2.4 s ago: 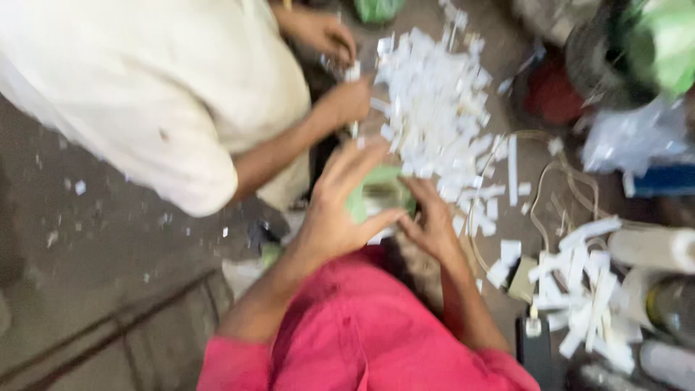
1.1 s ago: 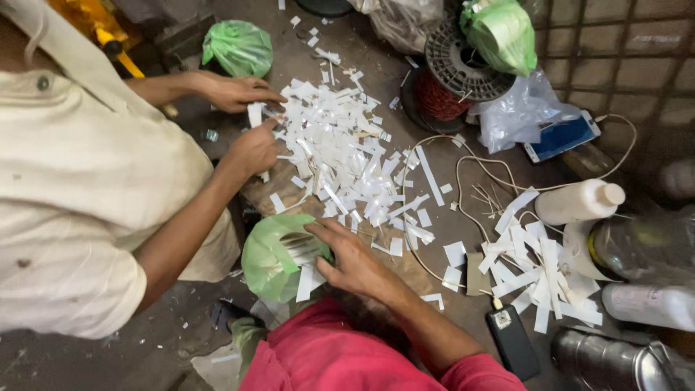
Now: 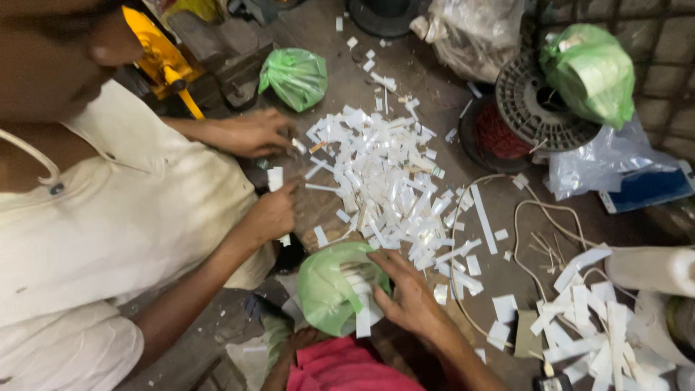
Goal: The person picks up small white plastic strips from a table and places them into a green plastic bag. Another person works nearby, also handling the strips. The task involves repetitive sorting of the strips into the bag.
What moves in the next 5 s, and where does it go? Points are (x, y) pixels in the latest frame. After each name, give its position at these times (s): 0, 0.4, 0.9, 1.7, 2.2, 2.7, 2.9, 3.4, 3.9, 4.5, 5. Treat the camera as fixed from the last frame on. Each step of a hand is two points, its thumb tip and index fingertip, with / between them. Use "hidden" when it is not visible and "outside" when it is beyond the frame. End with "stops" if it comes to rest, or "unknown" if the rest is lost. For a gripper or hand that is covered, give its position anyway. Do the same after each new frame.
open green plastic bag of strips: (341, 288) (331, 290) (327, 325) (317, 320) (294, 348) (279, 346) (282, 355) (281, 356) (298, 366) (294, 373) (292, 376)
left hand: (284, 206)/(291, 202) (293, 304)/(289, 300) (312, 334)/(305, 313) (303, 339)/(289, 307) (264, 362)/(259, 342) (252, 375)/(249, 355) (253, 376)/(258, 360) (251, 381)/(255, 368) (255, 386)/(261, 372) outside/(263, 379) outside/(260, 382)
right hand: (374, 287)/(371, 249) (366, 300)/(361, 259) (354, 337)/(344, 295) (333, 347)/(318, 308) (331, 342)/(316, 305) (345, 262)/(333, 253) (342, 210)/(335, 196) (299, 227)/(306, 204) (292, 222)/(301, 200) (312, 244)/(328, 200) (298, 239)/(311, 196)

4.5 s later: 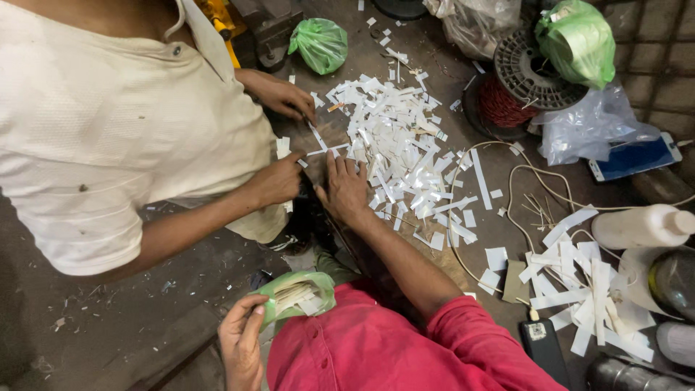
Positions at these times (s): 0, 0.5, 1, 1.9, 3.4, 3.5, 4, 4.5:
open green plastic bag of strips: (295, 296) (293, 298) (293, 297) (298, 292) (305, 286) (304, 282) (302, 285) (314, 279)
left hand: (262, 309)/(266, 299) (259, 310)/(264, 300) (260, 311)/(263, 301) (265, 312)/(270, 301) (280, 308)/(286, 296) (279, 307)/(285, 295) (277, 308)/(283, 297) (291, 297)/(298, 286)
right hand: (317, 191)/(333, 151) (304, 187)/(319, 148) (293, 198)/(305, 159) (314, 252)/(312, 219) (381, 186)/(383, 175) (381, 184)/(383, 177) (405, 172)/(405, 166) (394, 179)/(383, 167)

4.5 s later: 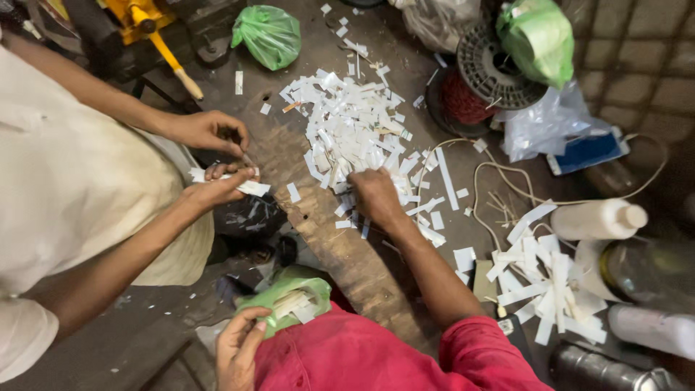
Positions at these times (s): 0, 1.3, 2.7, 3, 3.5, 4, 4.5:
open green plastic bag of strips: (288, 303) (315, 308) (305, 302) stops
left hand: (264, 325)/(271, 313) (292, 324)/(300, 315) (290, 323)/(298, 310) stops
right hand: (363, 192)/(352, 181) (353, 198)/(346, 192) (363, 213)/(361, 209) (365, 239)/(359, 232) (346, 219)/(348, 217) (357, 245)/(353, 239) (348, 248)/(348, 242)

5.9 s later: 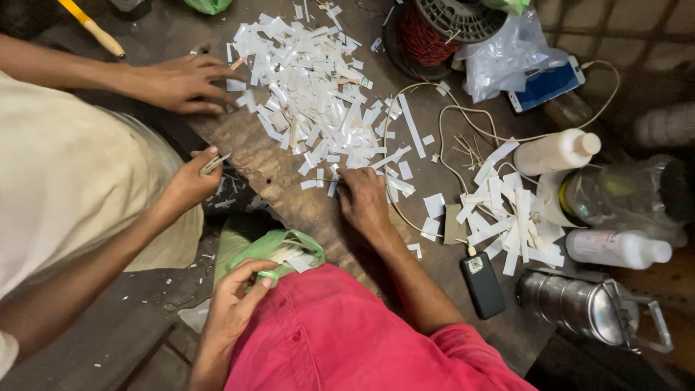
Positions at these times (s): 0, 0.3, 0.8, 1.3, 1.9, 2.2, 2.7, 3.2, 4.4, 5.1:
open green plastic bag of strips: (282, 254) (282, 260) (279, 259) (282, 260) (281, 261) (285, 261) (309, 265) (305, 252) (297, 239) (311, 245)
long white plastic strip: hidden hidden hidden hidden (379, 109) (393, 139) (380, 234) (240, 136) (250, 171) hidden
left hand: (270, 281)/(276, 268) (268, 283)/(274, 271) (267, 285)/(274, 272) (263, 287)/(268, 272) (260, 289)/(265, 274) (268, 285)/(274, 271) (289, 310)/(297, 268) (283, 293)/(289, 267) (280, 289)/(291, 263) (295, 298)/(304, 273)
right hand: (343, 190)/(339, 170) (354, 184)/(347, 162) (316, 167)/(312, 152) (354, 155)/(351, 150) (377, 89)/(377, 85) (403, 115)/(406, 113) (383, 220)/(391, 223) (269, 148)/(265, 144) (246, 70)/(237, 60) (215, 164)/(204, 157)

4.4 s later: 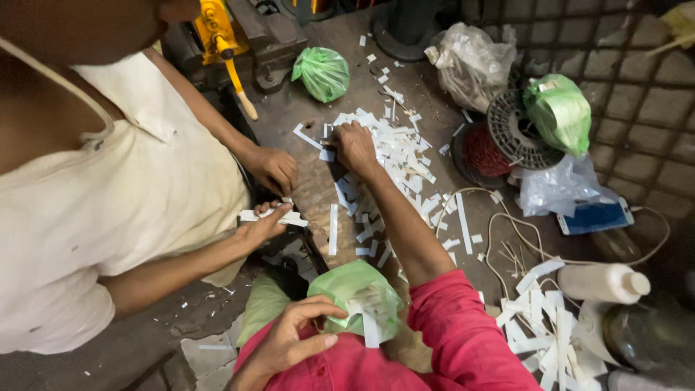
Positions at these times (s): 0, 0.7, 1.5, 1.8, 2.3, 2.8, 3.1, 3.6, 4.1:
open green plastic bag of strips: (356, 299) (366, 308) (359, 309) (361, 307) (358, 311) (353, 313) (352, 310) (343, 317) (342, 318)
left hand: (332, 342)/(345, 319) (341, 354)/(353, 333) (334, 349)/(347, 328) (337, 350)/(348, 329) (339, 350)/(351, 331) (335, 348)/(347, 331) (335, 349)/(347, 332) (336, 349)/(349, 329) (336, 361)/(351, 338)
right hand: (339, 142)/(335, 133) (303, 214)/(297, 207) (419, 174)/(424, 168) (432, 163)/(435, 159) (417, 171)/(419, 163) (425, 160)/(428, 158) (436, 154)/(435, 154) (309, 208)/(302, 210) (381, 197)/(394, 204)

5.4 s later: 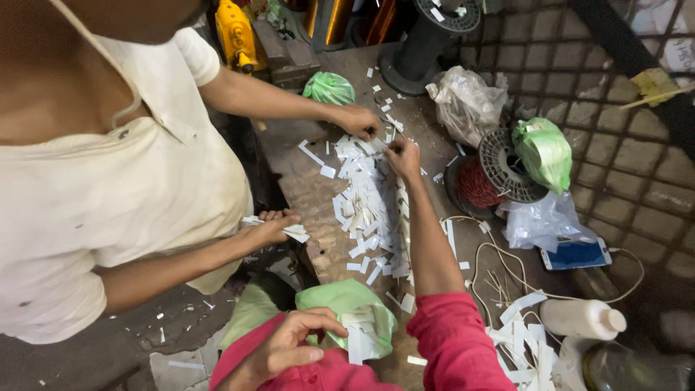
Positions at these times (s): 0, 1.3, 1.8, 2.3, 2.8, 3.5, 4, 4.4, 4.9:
open green plastic bag of strips: (347, 317) (332, 309) (349, 340) (351, 331) (362, 342) (363, 340) stops
left hand: (314, 361)/(344, 339) (307, 337)/(335, 301) (309, 377)/(347, 332) (318, 378)/(354, 334) (314, 381)/(351, 339) (319, 376)/(354, 338) (318, 378)/(353, 343) (321, 374)/(356, 340) (322, 367)/(355, 331)
right hand: (384, 150)/(390, 148) (346, 319)/(342, 301) (417, 186)/(418, 179) (394, 171)/(400, 161) (417, 185)/(423, 176) (407, 203)/(408, 187) (407, 195)/(410, 191) (424, 199)/(428, 205) (442, 225)/(440, 227)

